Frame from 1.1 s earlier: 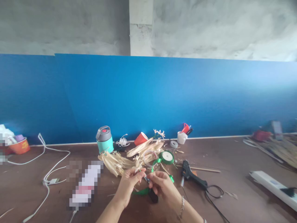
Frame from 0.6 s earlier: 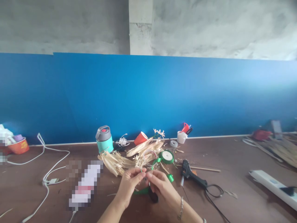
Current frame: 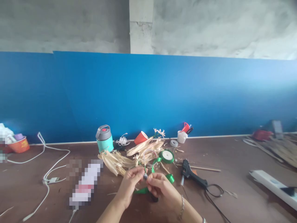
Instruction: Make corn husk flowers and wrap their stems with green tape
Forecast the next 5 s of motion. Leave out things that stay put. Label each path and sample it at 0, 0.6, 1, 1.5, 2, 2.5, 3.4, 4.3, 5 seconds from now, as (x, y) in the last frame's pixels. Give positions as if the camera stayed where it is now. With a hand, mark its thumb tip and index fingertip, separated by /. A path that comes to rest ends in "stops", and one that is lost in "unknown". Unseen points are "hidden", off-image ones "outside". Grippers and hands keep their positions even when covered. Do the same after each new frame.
left hand: (146, 170)/(147, 173) (147, 173)/(145, 181) (148, 174)/(143, 180) (147, 172)/(145, 182) (147, 170)/(149, 177) (146, 171)/(145, 174) (147, 172)/(145, 176) (148, 175)/(145, 179) (148, 173)/(149, 178)

